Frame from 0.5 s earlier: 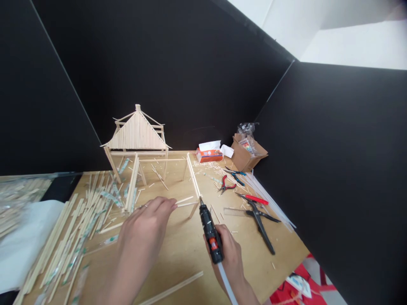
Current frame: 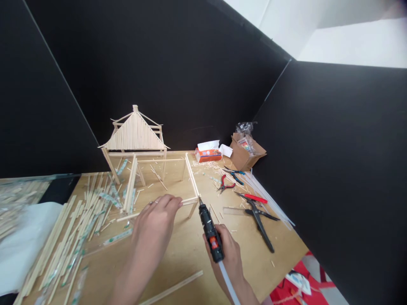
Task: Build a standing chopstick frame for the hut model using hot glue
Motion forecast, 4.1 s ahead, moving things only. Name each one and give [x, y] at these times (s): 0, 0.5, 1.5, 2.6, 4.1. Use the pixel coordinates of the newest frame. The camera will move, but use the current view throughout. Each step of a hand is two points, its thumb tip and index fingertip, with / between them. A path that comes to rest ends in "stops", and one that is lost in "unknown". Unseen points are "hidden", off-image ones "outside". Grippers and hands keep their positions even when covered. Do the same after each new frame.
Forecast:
black hot glue gun: [211, 231] [213, 230] [220, 195] [217, 195] [149, 174]
right hand: [211, 240]/[209, 232] [207, 236]/[210, 233] [208, 200]/[205, 194] [204, 198]/[204, 196] [146, 188]/[160, 190]

